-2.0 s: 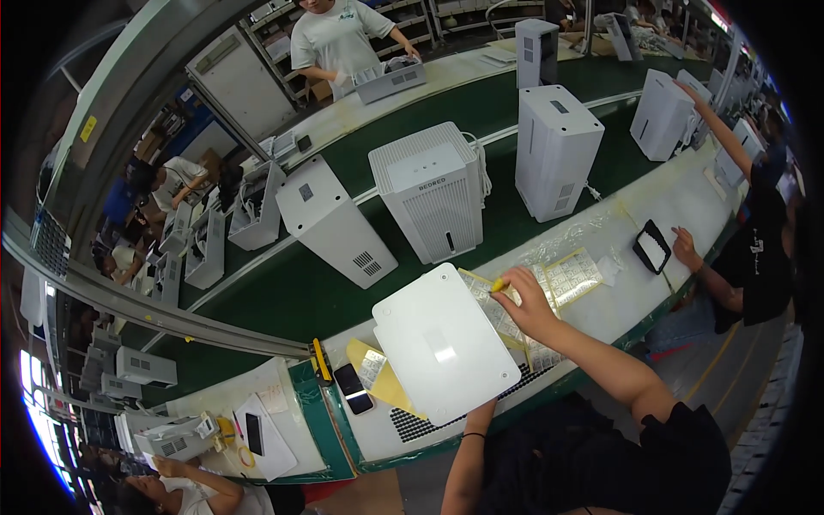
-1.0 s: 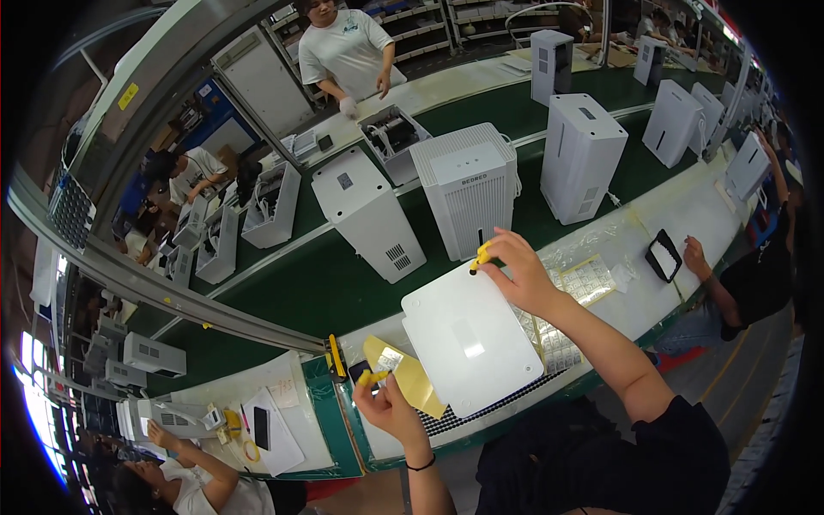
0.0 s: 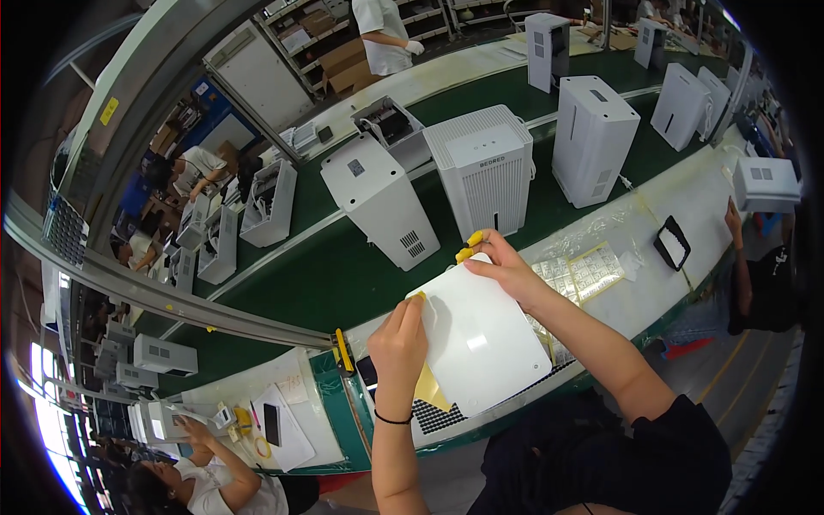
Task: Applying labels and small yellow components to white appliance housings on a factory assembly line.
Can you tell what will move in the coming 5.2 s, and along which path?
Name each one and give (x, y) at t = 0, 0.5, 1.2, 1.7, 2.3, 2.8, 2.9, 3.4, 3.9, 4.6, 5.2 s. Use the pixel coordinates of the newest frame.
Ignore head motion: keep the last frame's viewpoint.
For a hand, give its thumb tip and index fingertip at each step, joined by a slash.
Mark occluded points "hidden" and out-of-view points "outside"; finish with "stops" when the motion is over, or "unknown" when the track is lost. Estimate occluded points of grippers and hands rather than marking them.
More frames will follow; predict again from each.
white dehumidifier housing: (484, 337) (484, 337) (484, 337) (484, 337) (484, 337) (447, 342) (449, 341) (437, 343) stops
yellow label backing sheet: (431, 388) (431, 388) (431, 388) (431, 388) (431, 388) (394, 368) (398, 361) (382, 373) (358, 431) (420, 451) (466, 463)
left hand: (416, 311)/(417, 300) (418, 388)/(405, 378) (437, 420)/(421, 411) (439, 415)/(418, 402) (435, 427)/(423, 424) (413, 390)/(406, 397) (409, 389)/(400, 399) (374, 396)/(372, 395) (362, 497)/(350, 487) (431, 475)/(398, 461) (456, 457)/(454, 450)
right hand: (466, 261)/(470, 244) (525, 346)/(531, 329) (528, 391)/(531, 372) (517, 390)/(524, 375) (511, 385)/(520, 346) (511, 373)/(515, 326) (510, 373)/(514, 325) (482, 414)/(472, 403) (446, 437)/(427, 407) (431, 480)/(416, 422) (479, 445)/(471, 443)

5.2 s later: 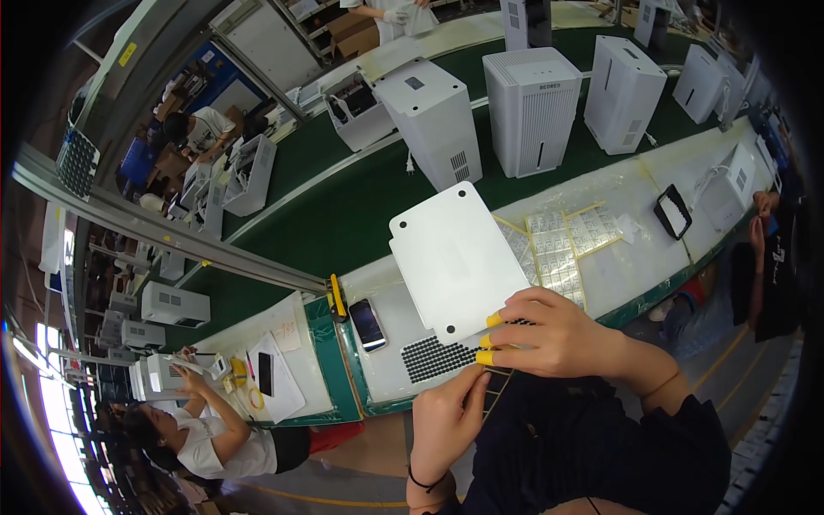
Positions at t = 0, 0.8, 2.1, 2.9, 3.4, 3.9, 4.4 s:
white dehumidifier housing: (458, 261) (458, 261) (458, 261) (458, 261) (472, 256) (432, 233) (374, 181)
yellow label backing sheet: (494, 382) (491, 337) hidden (536, 265) (527, 271) (515, 277) (465, 322)
silver rating label: hidden (510, 346) (460, 264) (468, 263) (471, 259) (412, 221) (362, 167)
small black rubber foot: (462, 193) (462, 193) (462, 193) (462, 193) (462, 193) (404, 167) (367, 119)
small black rubber foot: (402, 224) (402, 224) (402, 224) (402, 224) (402, 224) (366, 211) (321, 151)
small black rubber foot: (527, 294) (527, 294) (527, 294) (527, 294) (527, 294) (479, 223) (410, 186)
small black rubber foot: (451, 330) (451, 330) (451, 330) (451, 330) (451, 330) (427, 278) (361, 218)
right hand: (508, 362)/(500, 357) (532, 328)/(530, 318) (451, 259)/(441, 236) (461, 257)/(450, 241) (473, 220)/(471, 180) (419, 190)/(420, 168) (374, 141)/(377, 121)

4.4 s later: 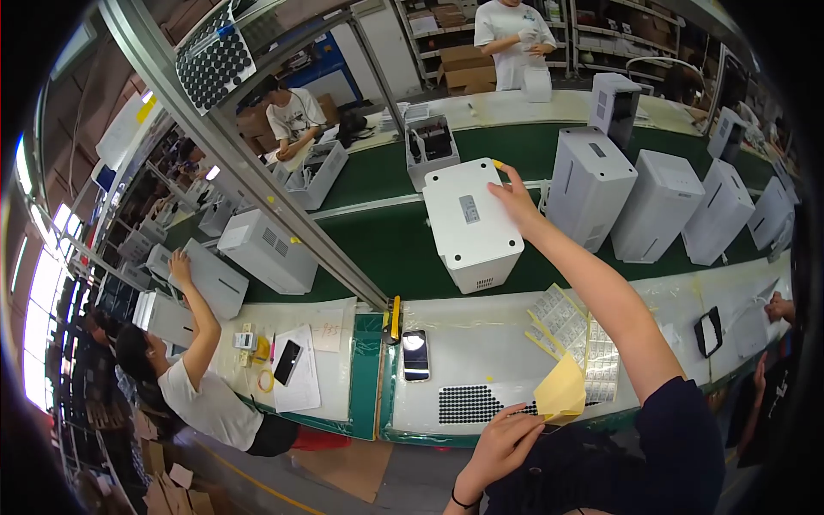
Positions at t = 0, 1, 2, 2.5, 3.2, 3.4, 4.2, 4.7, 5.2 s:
white dehumidifier housing: (474, 225) (544, 194) stops
white dehumidifier housing: (655, 206) (655, 206) (708, 215) (653, 326) (489, 400) (497, 390) (562, 344) (562, 344) (573, 326)
yellow label backing sheet: (561, 389) (538, 365) (564, 327) (523, 322) (523, 322) (523, 322) (523, 322) (523, 322) (509, 339)
silver rating label: (470, 209) (547, 161) stops
left hand: (539, 429)/(542, 421) (477, 368)/(477, 370) (531, 367)/(531, 358) (539, 380)/(549, 377) (420, 403)/(444, 383) (400, 398)/(423, 374) (471, 339)/(463, 327) (451, 381)/(428, 374) (451, 374)/(451, 376)
right hand: (486, 187)/(492, 168) (665, 179)/(668, 173) (708, 208)/(711, 229) (718, 271)/(720, 291) (544, 303)/(530, 301) (542, 315)/(533, 314) (613, 348)/(608, 351) (612, 333)/(607, 335) (635, 353)/(612, 329)

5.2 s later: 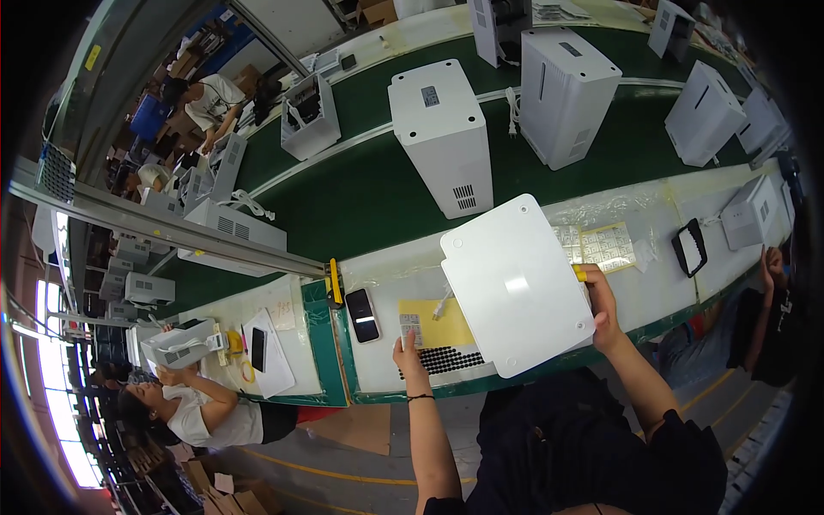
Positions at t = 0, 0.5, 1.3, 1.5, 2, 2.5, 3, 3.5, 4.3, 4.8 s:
white dehumidifier housing: (518, 286) (500, 276) (458, 294) stops
yellow label backing sheet: (431, 323) (346, 359) (413, 487) (426, 492) (414, 491) (503, 453) (498, 419) (504, 413) (491, 421) (491, 422)
silver rating label: hidden hidden hidden hidden hidden (482, 352) (446, 305) (447, 303) (432, 307) (428, 315)
left hand: (414, 333)/(414, 335) (342, 354)/(341, 343) (445, 415)/(450, 414) (451, 411)/(465, 399) (424, 397)/(459, 390) (495, 430)/(506, 413) (505, 410)/(516, 399) (507, 414)/(517, 400) (494, 418)/(504, 405) (491, 418)/(503, 404)
right hand: (601, 314)/(572, 278) (555, 324)/(548, 259) (508, 389)/(517, 364) (470, 413)/(465, 406) (464, 421)/(465, 421) (491, 345)/(506, 338) (456, 299)/(456, 265) (457, 297)/(454, 264) (442, 301)/(440, 271) (443, 310)/(441, 290)

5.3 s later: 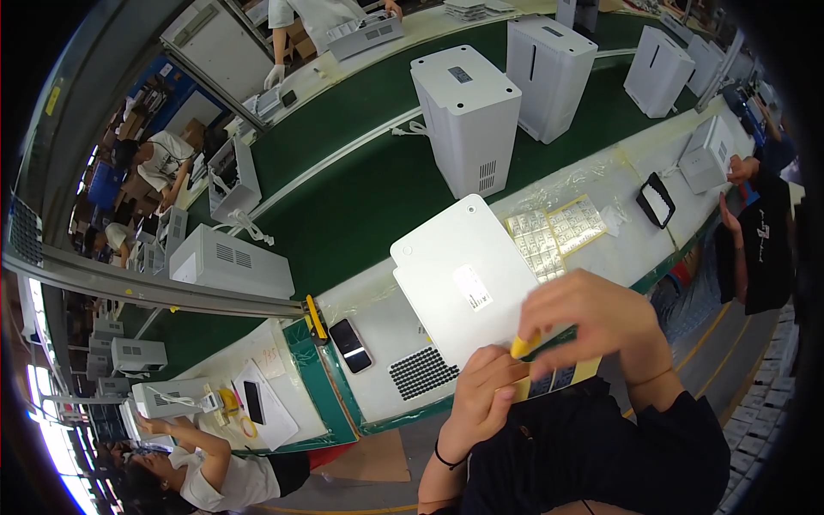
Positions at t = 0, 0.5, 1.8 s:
yellow label backing sheet: (556, 379) (568, 221) (553, 280)
left hand: (518, 382)/(526, 370) (420, 373)/(408, 365) (463, 343)/(442, 328)
right hand: (528, 359)/(527, 340) (614, 228)/(606, 222) (512, 324)/(509, 304)

